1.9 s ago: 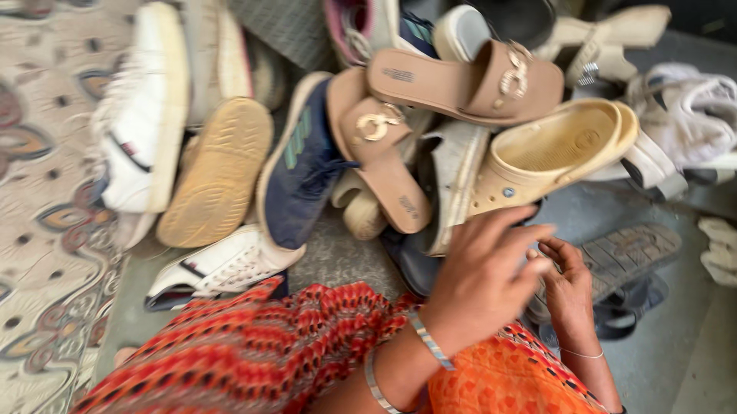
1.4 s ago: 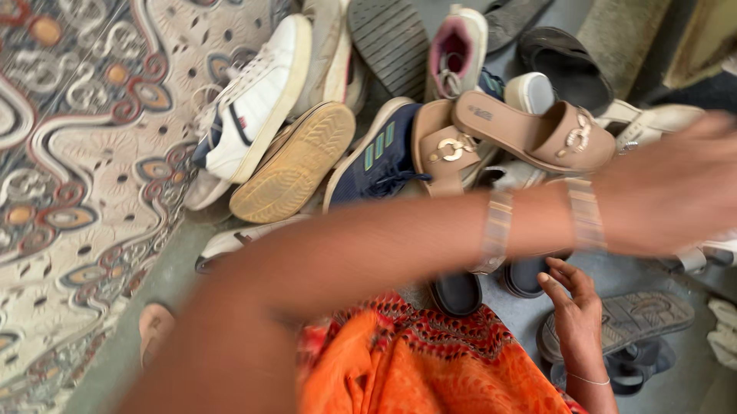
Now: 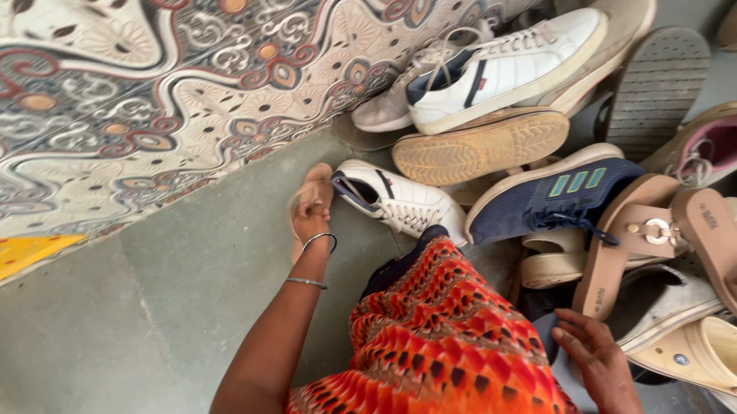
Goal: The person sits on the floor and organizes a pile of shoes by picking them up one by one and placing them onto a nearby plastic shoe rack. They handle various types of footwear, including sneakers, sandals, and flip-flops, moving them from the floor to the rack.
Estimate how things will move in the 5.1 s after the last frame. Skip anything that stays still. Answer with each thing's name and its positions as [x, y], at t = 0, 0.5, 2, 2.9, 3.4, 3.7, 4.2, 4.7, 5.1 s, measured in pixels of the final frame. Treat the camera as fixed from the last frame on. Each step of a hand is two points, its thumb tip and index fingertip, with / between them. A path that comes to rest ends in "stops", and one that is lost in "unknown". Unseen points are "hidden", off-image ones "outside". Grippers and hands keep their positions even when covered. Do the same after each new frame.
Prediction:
pink flip-flop: [311, 201] [411, 167] [643, 278] stops
mint green flip-flop: [363, 135] [363, 135] [373, 132] [371, 155] [331, 159] [368, 122] [671, 239] [711, 356] outside
left hand: [313, 196]/[311, 198] [429, 190]/[427, 177] [360, 147]/[352, 144] [384, 205]/[344, 159] [313, 167]/[313, 160] [339, 169]/[334, 146] [505, 240]/[526, 218] [596, 291]/[611, 304] outside
right hand: [559, 332]/[561, 313] [557, 326]/[556, 305] [622, 315]/[607, 305] [619, 324]/[612, 309] [617, 330]/[605, 310] [615, 329]/[603, 310] [618, 347]/[601, 319] outside/[614, 392] outside

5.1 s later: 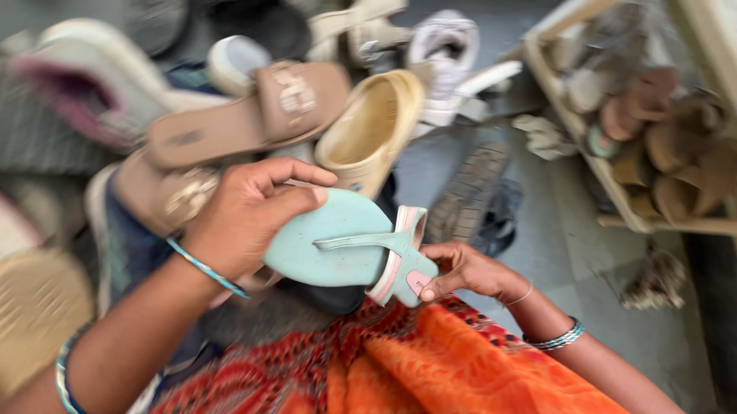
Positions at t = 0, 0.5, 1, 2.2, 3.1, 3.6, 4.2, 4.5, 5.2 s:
pink flip-flop: [248, 283] [248, 283] [248, 283] [248, 283] [248, 283] [248, 283] [248, 283] [248, 283] [359, 199]
mint green flip-flop: [355, 247] [515, 187] [465, 213] [531, 200] [683, 114] [678, 120] hidden hidden hidden
left hand: [315, 200]/[332, 191] [481, 250]/[462, 223] [460, 261]/[452, 242] [503, 267]/[497, 241] [457, 266]/[460, 257] [443, 262]/[446, 254] [419, 253]/[419, 242] [365, 264]/[364, 245] [389, 242]/[375, 215]
right hand: [426, 297]/[413, 280] [490, 269]/[483, 249] [560, 216]/[562, 204] [506, 268]/[494, 257] [646, 136]/[675, 141] [616, 153]/[665, 141] [534, 197]/[557, 176] [454, 246]/[456, 215] [423, 272]/[425, 212]

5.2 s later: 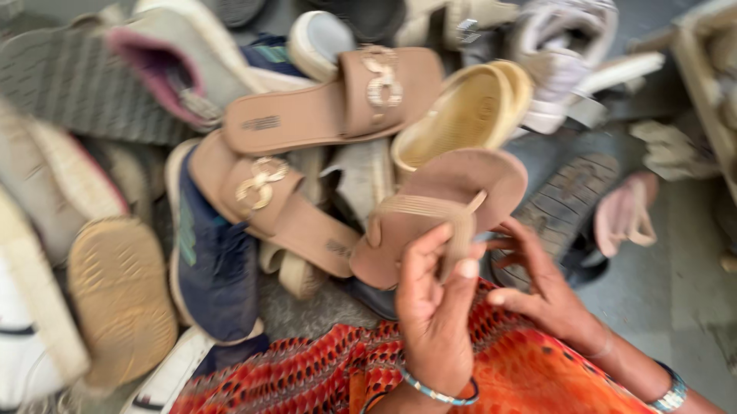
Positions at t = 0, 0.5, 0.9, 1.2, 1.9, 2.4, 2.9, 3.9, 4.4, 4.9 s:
pink flip-flop: [438, 216] [590, 178] outside outside outside outside outside outside outside outside
pink flip-flop: [625, 213] [625, 213] [625, 213] [625, 213] [625, 213] [625, 213] [625, 213] [625, 213] [639, 216] outside
left hand: [466, 267]/[450, 231] [615, 276]/[608, 213] [584, 270]/[589, 243] [573, 273]/[580, 250] [555, 273]/[563, 256] [548, 269]/[554, 255] [533, 271]/[540, 255] [521, 266]/[527, 251] [521, 264]/[526, 250] [509, 262]/[519, 248]
right hand: [491, 292]/[499, 224] [540, 261]/[543, 253] [729, 193]/[732, 187] outside outside outside outside outside [609, 248]/[633, 236] [695, 243]/outside

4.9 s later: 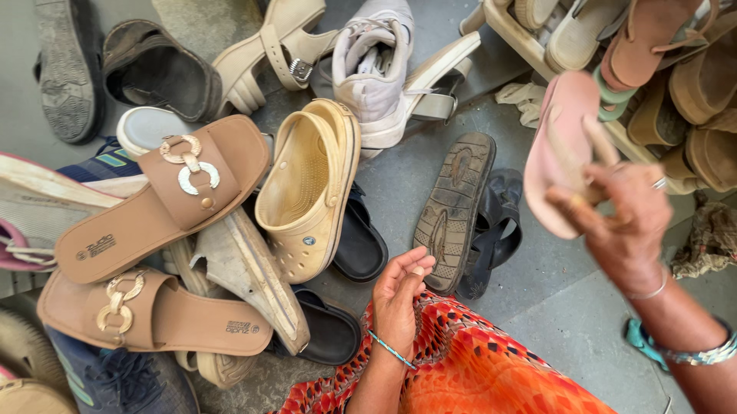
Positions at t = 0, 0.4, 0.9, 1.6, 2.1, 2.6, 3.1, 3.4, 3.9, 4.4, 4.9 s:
pink flip-flop: [568, 152] [634, 14] outside [598, 16] stops
black buckled sandal: [454, 213] [454, 213] [454, 213] [461, 212] [435, 206] stops
black flip-flop: [493, 233] [493, 233] [493, 233] [493, 233] [493, 233] [492, 233] [528, 200] [595, 24] outside hidden hidden
left hand: [415, 271]/[423, 252] [414, 270]/[420, 254] [409, 268]/[414, 252] [406, 271]/[409, 256] [403, 274]/[403, 257] [402, 275]/[403, 259] [400, 273]/[404, 261] [406, 275]/[408, 260] [408, 273]/[410, 259] [414, 275]/[411, 256] [251, 320]/[248, 293]
right hand: [554, 195]/[587, 179] [619, 45]/[648, 28] [577, 47]/[606, 10] [489, 223]/[504, 197] [492, 189]/[494, 164] [484, 275]/[487, 288] [539, 223]/[532, 232] [606, 64]/[606, 92] outside [454, 172]/[457, 141] [360, 172]/[347, 155]

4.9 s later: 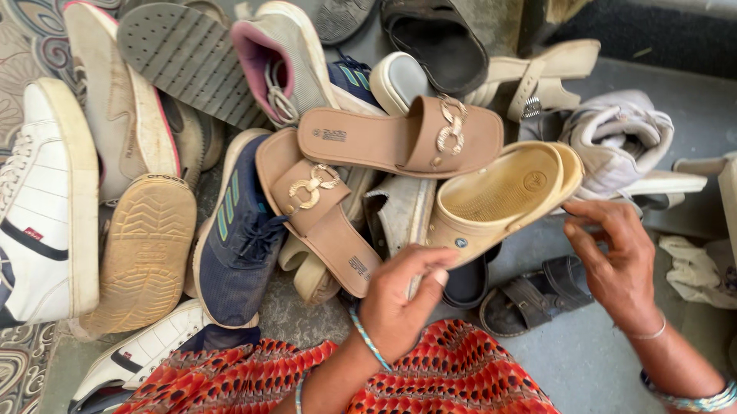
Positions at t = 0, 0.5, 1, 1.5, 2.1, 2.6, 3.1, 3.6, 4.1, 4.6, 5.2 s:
black flip-flop: [343, 18] [343, 18] outside outside outside [669, 296] [518, 323] outside outside outside outside
left hand: [440, 272]/[452, 252] [373, 154]/[359, 110] [379, 159]/[362, 120] [382, 160]/[364, 123] [363, 153]/[353, 120] [437, 252]/[445, 224] [497, 332]/[479, 300] [553, 356]/[559, 336] [533, 351]/[540, 341] [527, 347]/[533, 337] [505, 342]/[510, 329]
right hand: [570, 227]/[572, 207] [428, 47]/[428, 24] [345, 42]/[333, 19] [353, 47]/[341, 25] outside [736, 358]/outside [512, 386]/[508, 366] outside/[732, 395] outside outside outside

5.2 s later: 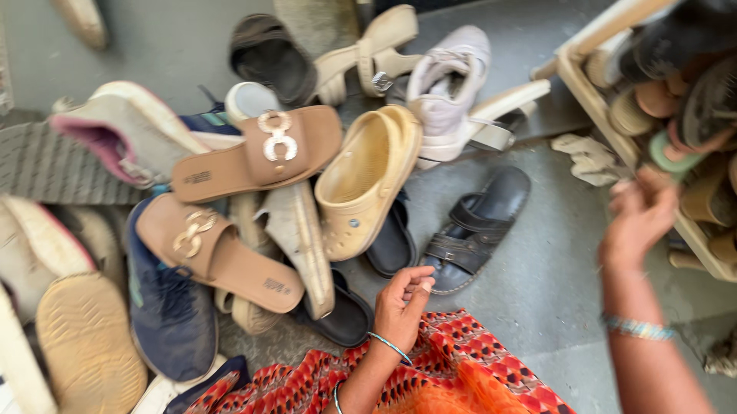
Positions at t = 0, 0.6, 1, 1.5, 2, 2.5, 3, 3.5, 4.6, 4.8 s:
black buckled sandal: [273, 60] [273, 60] [273, 60] [268, 56] [344, 120] [340, 147] stops
worn grey-white slide sandal: [296, 244] [296, 244] [296, 244] [296, 244] [296, 244] [296, 244] [296, 244] [281, 238] [267, 210] [343, 215]
tan slide with gold rings: [258, 155] [258, 155] [258, 155] [258, 155] [258, 155] [258, 155] [258, 155] [258, 155] [147, 114] [191, 153]
tan slide with gold rings: [219, 253] [219, 253] [219, 253] [219, 253] [219, 253] [219, 253] [219, 253] [219, 253] [192, 239] [250, 232]
left hand: [426, 284]/[429, 270] [361, 186]/[362, 167] [341, 109]/[320, 99] [334, 106]/[308, 63] [389, 201]/[399, 182] [386, 277]/[391, 252] [293, 205]/[251, 167] [305, 243]/[256, 218] [273, 243]/[259, 227] [358, 242]/[343, 228]
right hand: [625, 189]/[640, 176] [491, 236]/[491, 221] [498, 241]/[498, 228] [499, 246]/[499, 234] [500, 250]/[498, 239] [487, 249]/[484, 237] [483, 254]/[478, 243] [477, 257]/[471, 247] [472, 263]/[466, 254] [474, 254]/[464, 244]

